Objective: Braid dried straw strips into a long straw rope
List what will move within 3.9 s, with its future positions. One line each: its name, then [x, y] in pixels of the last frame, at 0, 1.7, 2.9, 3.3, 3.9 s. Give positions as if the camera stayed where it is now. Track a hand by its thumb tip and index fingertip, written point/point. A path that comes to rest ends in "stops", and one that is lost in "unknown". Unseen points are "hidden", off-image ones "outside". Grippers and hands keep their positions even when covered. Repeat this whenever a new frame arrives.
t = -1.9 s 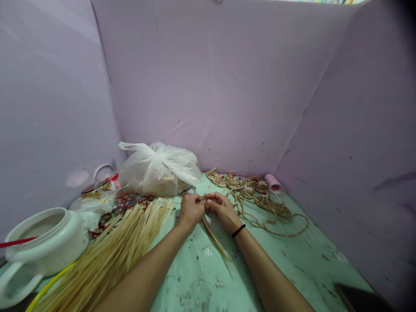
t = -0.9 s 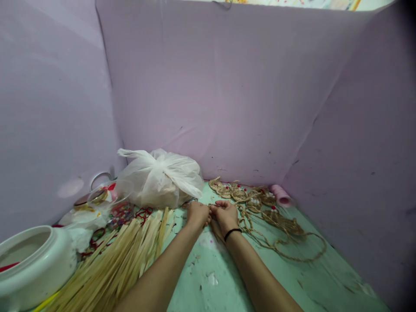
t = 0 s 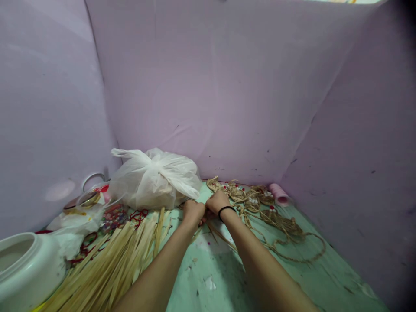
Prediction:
right hand: [210, 206]/[207, 204] [207, 212]/[210, 216] [210, 204]/[211, 214] [206, 210]/[212, 212] [206, 199]/[213, 207]

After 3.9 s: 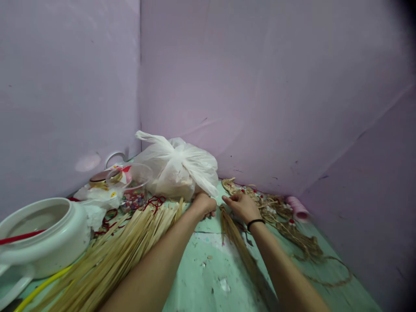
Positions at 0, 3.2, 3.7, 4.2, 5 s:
knotted bunch of dried straw strips: [229, 225] [229, 223] [222, 218] [229, 241] [219, 233]
right hand: [224, 198]/[229, 207] [227, 204]/[226, 205] [222, 207]/[223, 210] [226, 214]/[221, 216] [232, 221]/[227, 220]

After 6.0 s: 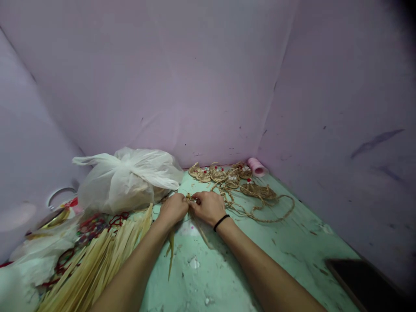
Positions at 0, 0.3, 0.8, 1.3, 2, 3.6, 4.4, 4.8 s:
knotted bunch of dried straw strips: [190, 209] [193, 216] [191, 206] [190, 204] [187, 215] [197, 213] [190, 216] [183, 214]
left hand: [185, 201]/[185, 206] [191, 204]/[184, 206] [186, 207]/[187, 208] [182, 215]/[185, 213] [184, 202]/[180, 213] unknown
right hand: [190, 201]/[193, 201] [197, 199]/[193, 198] [193, 198]/[188, 197] [195, 198]/[192, 197] [189, 202]/[191, 202] [192, 206]/[194, 204] [191, 212]/[190, 211] [191, 201]/[188, 199]

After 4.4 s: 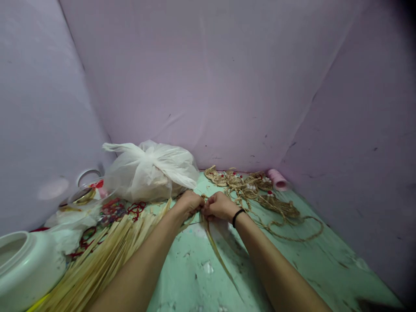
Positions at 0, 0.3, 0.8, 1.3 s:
knotted bunch of dried straw strips: [205, 218] [198, 214] stops
right hand: [206, 213]/[206, 213] [208, 202]/[206, 199] [205, 204]/[204, 203] [204, 205]/[204, 207]

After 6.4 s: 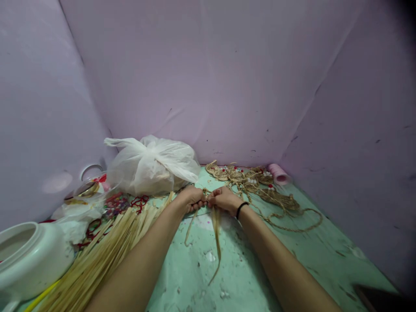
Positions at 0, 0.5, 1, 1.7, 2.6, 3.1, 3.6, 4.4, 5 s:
knotted bunch of dried straw strips: [213, 211] [208, 206] [206, 211] [204, 210] [206, 207] [205, 208] [205, 209] [202, 211] [212, 210]
left hand: [206, 202]/[206, 204] [208, 200]/[204, 200] [210, 201]/[202, 200] [203, 203]/[201, 204] [204, 192]/[203, 199] [206, 204]/[207, 205] [207, 202]/[206, 201] [207, 202]/[200, 202] [210, 210]/[207, 208]

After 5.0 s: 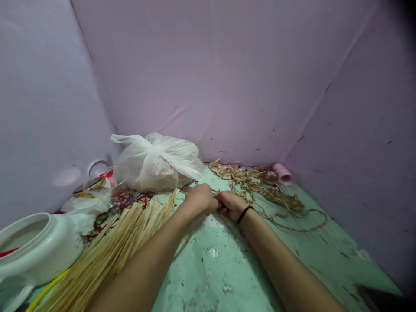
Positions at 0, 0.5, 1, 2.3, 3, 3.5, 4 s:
knotted bunch of dried straw strips: [215, 208] [210, 204] [210, 207] [207, 207] [221, 226] [214, 206] [212, 206]
left hand: [213, 208]/[210, 205] [207, 193]/[209, 198] unknown

